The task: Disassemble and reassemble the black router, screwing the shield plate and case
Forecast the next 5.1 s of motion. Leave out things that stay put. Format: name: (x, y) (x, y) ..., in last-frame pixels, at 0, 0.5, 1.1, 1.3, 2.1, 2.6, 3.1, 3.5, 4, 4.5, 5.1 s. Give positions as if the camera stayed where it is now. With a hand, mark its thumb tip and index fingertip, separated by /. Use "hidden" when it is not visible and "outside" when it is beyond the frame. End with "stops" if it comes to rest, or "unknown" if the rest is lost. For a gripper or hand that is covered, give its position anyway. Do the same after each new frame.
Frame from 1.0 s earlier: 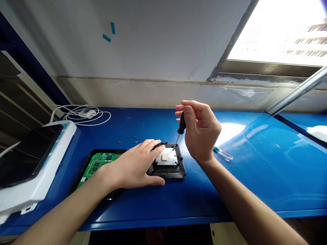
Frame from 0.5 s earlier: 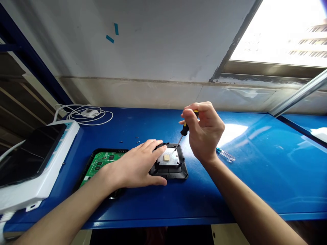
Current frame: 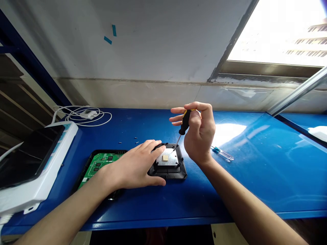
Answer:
right hand: (193, 110)/(185, 109) (180, 110)/(181, 110) (180, 111)/(181, 111) (179, 110)/(178, 108) (182, 111)/(179, 104) (178, 111)/(179, 108) (181, 112)/(182, 110) (198, 109)/(185, 107) (186, 111)/(182, 102) (183, 111)/(180, 106) (181, 111)/(179, 109)

